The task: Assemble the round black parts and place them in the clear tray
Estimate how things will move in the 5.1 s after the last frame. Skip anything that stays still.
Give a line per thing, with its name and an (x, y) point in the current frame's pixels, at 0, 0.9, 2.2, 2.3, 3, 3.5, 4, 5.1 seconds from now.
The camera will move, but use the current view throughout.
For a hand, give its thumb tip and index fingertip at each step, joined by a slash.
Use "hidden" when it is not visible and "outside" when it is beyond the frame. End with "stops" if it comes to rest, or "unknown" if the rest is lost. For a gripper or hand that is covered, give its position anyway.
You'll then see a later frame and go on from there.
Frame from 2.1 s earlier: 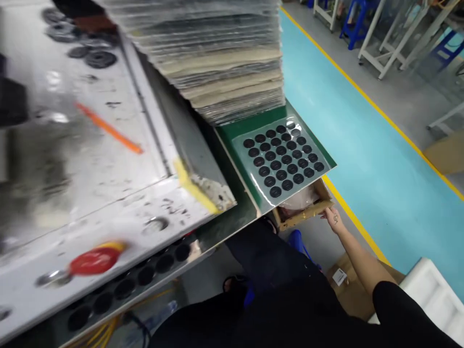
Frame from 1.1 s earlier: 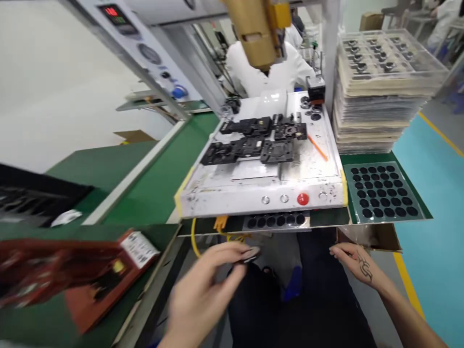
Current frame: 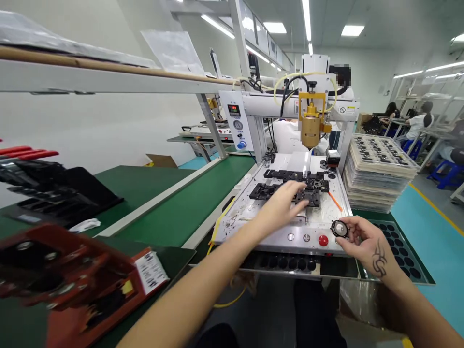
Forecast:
round black part with metal center: (316, 184) (320, 179) (270, 213) (261, 234) (303, 283) (301, 288) (300, 290) (295, 294)
round black part with metal center: (339, 229) (344, 188) (317, 183) (306, 178) stops
black adhesive disc: hidden hidden hidden hidden (311, 269) (309, 271) (310, 275) (315, 287)
left hand: (309, 204)/(312, 190) (320, 186)/(317, 181) (268, 226)/(271, 207) (260, 244)/(264, 224) (304, 296)/(309, 282) (301, 302)/(306, 287) (298, 303)/(305, 289) (300, 309)/(297, 282)
right hand: (335, 239)/(337, 225) (340, 191)/(344, 188) (323, 181)/(323, 181) (336, 197)/(335, 197) (325, 275)/(320, 273) (312, 278)/(307, 270) (315, 285)/(307, 284) (317, 281)/(321, 283)

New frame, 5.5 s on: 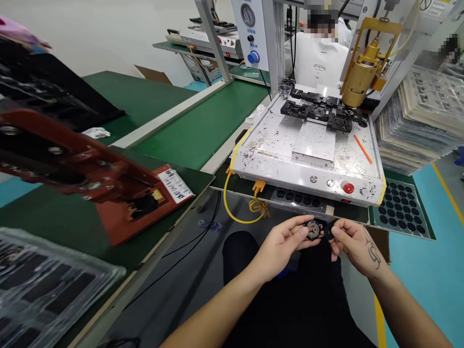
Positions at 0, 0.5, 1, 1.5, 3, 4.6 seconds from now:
round black part with metal center: (314, 230) (313, 232) (314, 235) (315, 236) (306, 231) (297, 232)
black adhesive disc: (329, 231) (322, 232) (314, 234) (314, 235) (305, 230) (296, 232)
left hand: (309, 229)/(314, 218) (308, 230)/(316, 219) (312, 235)/(319, 221) (313, 236)/(320, 221) (306, 236)/(306, 235) (298, 240)/(297, 241)
right hand: (331, 227)/(333, 237) (327, 227)/(331, 237) (321, 231)/(325, 240) (320, 232)/(325, 241) (308, 230)/(310, 229) (301, 236)/(300, 230)

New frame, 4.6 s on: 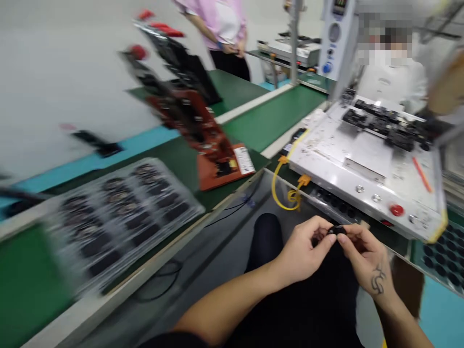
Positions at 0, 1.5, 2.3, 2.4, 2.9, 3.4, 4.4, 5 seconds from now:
round black part with metal center: (337, 231) outside hidden hidden hidden hidden hidden hidden
round black part with metal center: (421, 139) (421, 139) (421, 139) (421, 139) (413, 148) (436, 117) (385, 148) (344, 200)
round black part with metal center: hidden (179, 172) outside outside hidden outside (430, 144) (444, 133)
black adhesive disc: (337, 230) outside hidden hidden hidden hidden hidden hidden
left hand: (338, 238)/(336, 239) (181, 177)/(180, 178) (381, 190)/(408, 180) (398, 170)/(420, 151) (408, 157)/(404, 148) (440, 138)/(437, 129) (381, 161)/(385, 147) (342, 211)/(350, 198)
right hand: (340, 236)/(338, 231) (330, 230)/(320, 233) (388, 206)/(391, 189) (418, 201)/(422, 187) outside (431, 163)/(433, 156) (404, 149)/(402, 150) (433, 205)/(435, 204)

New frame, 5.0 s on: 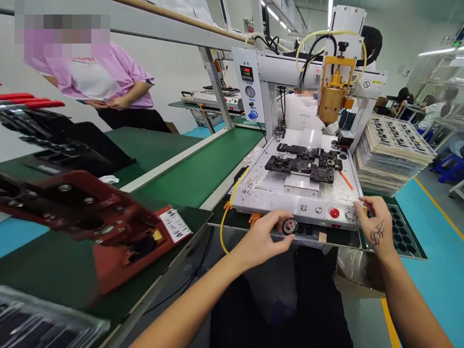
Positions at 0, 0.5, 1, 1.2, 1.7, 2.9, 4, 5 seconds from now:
round black part with metal center: (289, 226) (300, 252) (299, 251) (298, 252) (297, 241) (295, 256) (295, 262) (297, 262)
black adhesive disc: hidden (309, 238) (309, 238) (312, 247) (310, 238) (316, 254) (297, 261) (299, 262)
clear backing sheet of black discs: (300, 230) (291, 235) (292, 233) (294, 236) (301, 231) (293, 231) stops
left hand: (291, 236)/(295, 221) (300, 261)/(307, 248) (300, 261)/(306, 249) (298, 262)/(305, 250) (298, 249)/(303, 239) (293, 255)/(299, 245) (294, 262)/(301, 247) (297, 266)/(304, 249)
right hand: (354, 199)/(356, 197) (318, 241)/(312, 240) (312, 246)/(304, 242) (315, 259)/(306, 259) (317, 246)/(310, 244) (317, 248)/(321, 254) (303, 259)/(308, 267) (303, 259)/(309, 268)

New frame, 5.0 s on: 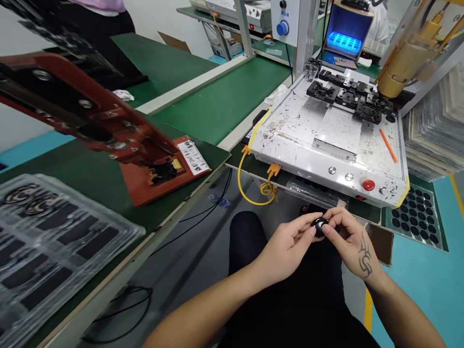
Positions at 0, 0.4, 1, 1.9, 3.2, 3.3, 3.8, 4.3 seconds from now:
round black part with metal center: (320, 227) (320, 226) (315, 221) (314, 225) (245, 233) outside outside outside
black adhesive disc: (320, 226) (320, 224) (315, 219) (314, 223) (245, 231) outside outside outside
left hand: (318, 230)/(325, 214) (317, 234)/(323, 215) (315, 227)/(314, 217) (313, 228)/(314, 225) (230, 238)/(234, 226) outside outside outside
right hand: (325, 225)/(329, 234) (322, 226)/(333, 235) (320, 219)/(320, 218) (316, 224)/(316, 224) (295, 233)/(290, 213) (299, 226)/(293, 206) (298, 222)/(296, 209) (297, 225)/(292, 221)

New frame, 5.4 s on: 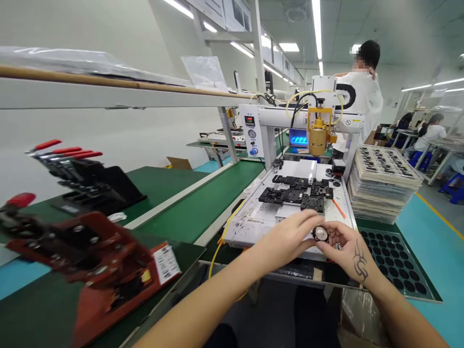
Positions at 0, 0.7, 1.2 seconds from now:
round black part with metal center: (323, 191) (324, 189) (314, 170)
round black part with metal center: (320, 234) (364, 204) (326, 188)
left hand: (314, 235)/(322, 220) (327, 193)/(321, 190) (318, 179)/(318, 172)
right hand: (318, 241)/(320, 229) (361, 208)/(361, 201) (323, 194)/(326, 189)

